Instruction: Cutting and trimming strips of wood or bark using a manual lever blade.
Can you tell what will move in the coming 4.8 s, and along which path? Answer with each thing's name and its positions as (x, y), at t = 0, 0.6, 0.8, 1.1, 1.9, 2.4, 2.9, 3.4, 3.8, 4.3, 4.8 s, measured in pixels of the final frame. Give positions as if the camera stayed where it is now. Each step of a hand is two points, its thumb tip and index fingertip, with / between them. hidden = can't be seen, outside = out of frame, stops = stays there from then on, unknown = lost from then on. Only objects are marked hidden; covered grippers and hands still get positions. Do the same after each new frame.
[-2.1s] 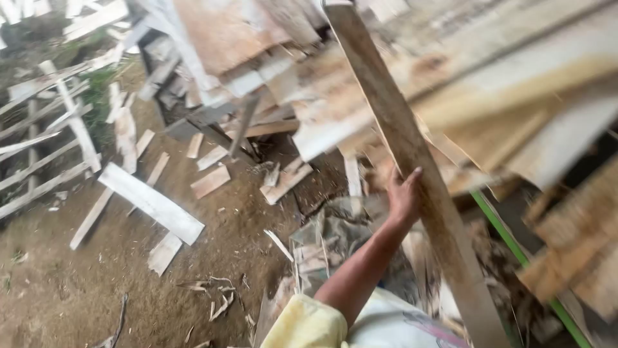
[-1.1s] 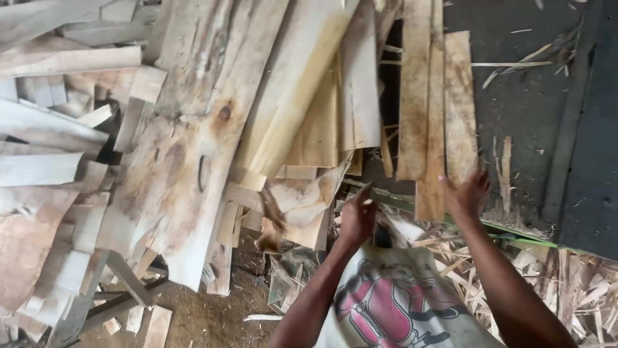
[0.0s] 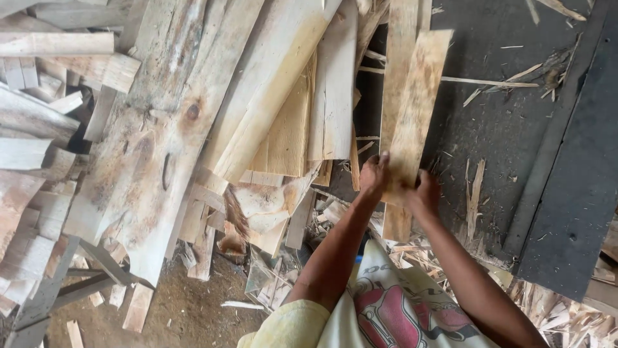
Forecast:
bunch of tan veneer strips: (409, 111) (415, 166) (357, 213) (366, 324) hidden hidden hidden hidden hidden hidden hidden
knotty veneer piece with an oval hole: (179, 130) (179, 130) (179, 130) (179, 130) (179, 130) (179, 130) (179, 130) (151, 105) (151, 96) (254, 74) (371, 171)
left hand: (387, 154)/(383, 159) (377, 186)/(382, 167) (363, 218)/(374, 200) (370, 300)/(375, 308) (304, 300)/(304, 291) (215, 251)/(202, 237) (165, 219)/(165, 219) (173, 217)/(176, 219) (181, 214)/(191, 220) (197, 206)/(185, 178) (256, 210)/(264, 205)
right hand: (408, 188)/(424, 169) (432, 254)/(441, 237) (416, 319)/(427, 298) outside (349, 300)/(353, 299) (351, 276)/(356, 267) (218, 211)/(232, 192) (220, 179)/(219, 178) (221, 180)/(234, 169) (303, 204)/(311, 185) (430, 285)/(425, 270)

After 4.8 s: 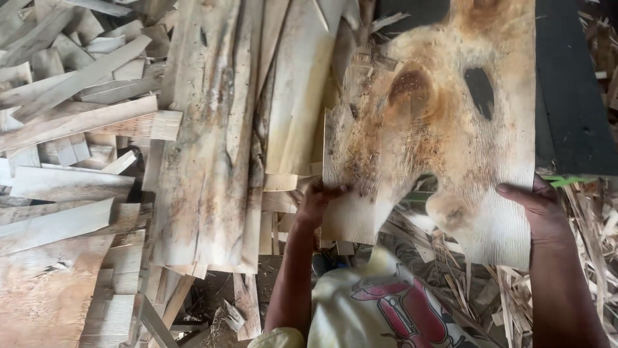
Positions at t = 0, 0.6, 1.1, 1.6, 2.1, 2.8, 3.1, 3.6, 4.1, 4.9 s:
knotty veneer piece with an oval hole: (454, 87) (535, 111) outside (590, 48) (579, 86) (597, 47) (594, 43) (586, 50) (582, 48) (580, 51)
left hand: (344, 189)/(347, 184) (373, 188)/(383, 176) (450, 157)/(430, 138) (486, 119)/(485, 118) (510, 160)/(506, 156) (564, 138)/(536, 116) (562, 130)/(535, 108) (558, 125)/(533, 106) (555, 123)/(532, 104) (545, 119)/(524, 102)
right hand: (527, 180)/(515, 173) (563, 202)/(559, 195) (615, 144)/(615, 132) (570, 169)/(557, 150) outside outside outside outside outside outside

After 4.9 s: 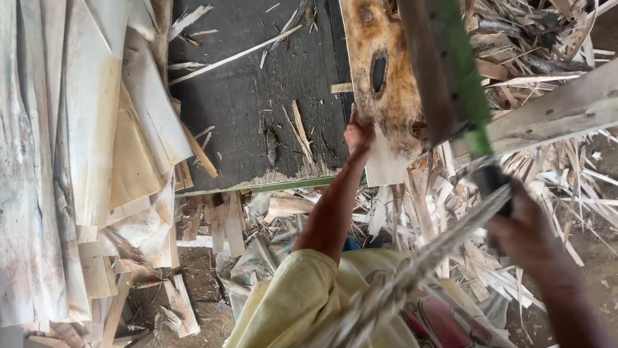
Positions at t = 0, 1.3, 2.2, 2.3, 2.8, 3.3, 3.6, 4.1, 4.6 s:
knotty veneer piece with an oval hole: (379, 53) (369, 60) (318, 93) (318, 94) (287, 94) (244, 124) (229, 120) (230, 121) (242, 133)
green lever blade with black handle: (449, 68) (454, 87) (452, 78) (445, 82) (435, 81) (437, 82) (458, 69) (429, 79) (453, 73)
left hand: (370, 123)/(351, 104) (363, 138)/(357, 135) (290, 159)/(293, 155) (300, 158)/(310, 153) (253, 144)/(248, 145) (200, 139)/(195, 133) (180, 127)/(173, 121) (185, 131)/(174, 125) (179, 116)/(171, 103)
right hand: (471, 211)/(476, 198) (464, 213)/(472, 195) (464, 216)/(470, 200) (464, 217)/(468, 201) (462, 222)/(471, 195) (453, 224)/(468, 202) (480, 221)/(492, 195) (441, 213)/(448, 204) (413, 219)/(420, 197)

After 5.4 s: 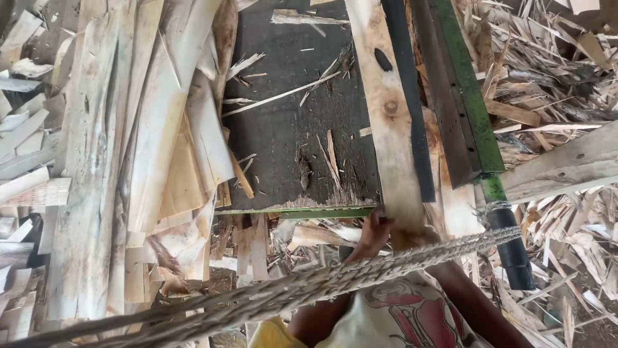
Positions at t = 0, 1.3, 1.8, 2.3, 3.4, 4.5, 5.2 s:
knotty veneer piece with an oval hole: (390, 109) (392, 95) (394, 90) (378, 98) (382, 86) (387, 97) (373, 88)
green lever blade with black handle: (459, 102) (459, 102) (459, 102) (459, 102) (416, 115) (423, 112) (419, 110)
left hand: (396, 220)/(391, 205) (383, 198)/(373, 181) (404, 198)/(397, 188) (395, 206)/(371, 176) (397, 175)/(379, 150) (395, 162)/(383, 142) (391, 161)/(371, 138)
right hand: (402, 244)/(402, 233) (440, 277)/(437, 269) (401, 248)/(407, 215) (424, 240)/(416, 226) (445, 239)/(454, 221) (464, 235)/(476, 212) (441, 233)/(457, 218)

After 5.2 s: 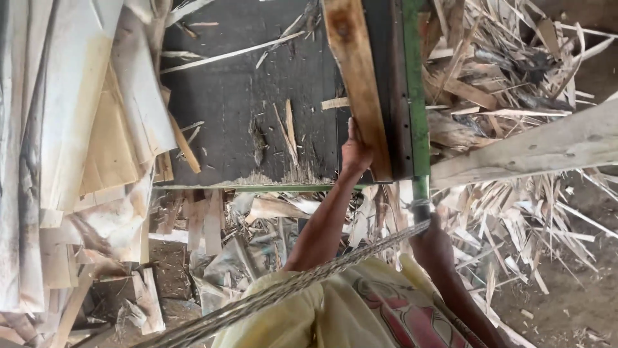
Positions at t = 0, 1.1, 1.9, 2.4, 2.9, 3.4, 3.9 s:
knotty veneer piece with an oval hole: (353, 58) (348, 94) (306, 95) (311, 107) (258, 103) outside hidden
green lever blade with black handle: (412, 102) (451, 66) stops
left hand: (367, 146)/(348, 118) (365, 212)/(361, 207) (331, 206)/(327, 201) (339, 213)/(339, 205) (311, 223)/(308, 211) (16, 346)/(49, 311) (230, 250)/(236, 239)
right hand: (415, 230)/(431, 214) (396, 215)/(392, 221) (427, 257)/(431, 244) (358, 243)/(353, 231) (375, 237)/(369, 224) (95, 294)/(85, 262) (269, 255)/(268, 242)

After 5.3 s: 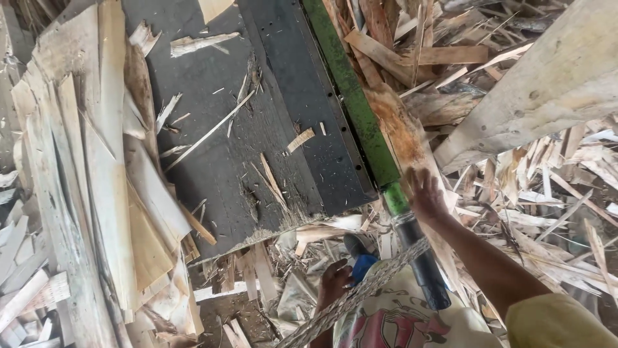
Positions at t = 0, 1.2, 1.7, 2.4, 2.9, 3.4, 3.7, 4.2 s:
wide notched veneer offcut: (404, 135) (356, 54) (306, 148) (309, 150) (335, 147) (343, 124) (347, 120) (334, 125)
green lever blade with black handle: (359, 111) (359, 111) (359, 111) (351, 129) (355, 134) (357, 128) (365, 128) (365, 125)
left hand: (346, 268)/(347, 260) (292, 225)/(286, 189) (292, 227)/(287, 210) (290, 223)/(280, 206) (318, 212)/(309, 195) (334, 179)/(322, 166) (337, 176)/(324, 164) (325, 175)/(320, 166)
right hand: (416, 195)/(412, 166) (346, 204)/(347, 179) (390, 219)/(390, 200) (382, 308)/(392, 247) (387, 302)/(394, 241) (392, 274)/(400, 239) (397, 271)/(401, 240) (404, 266)/(411, 237)

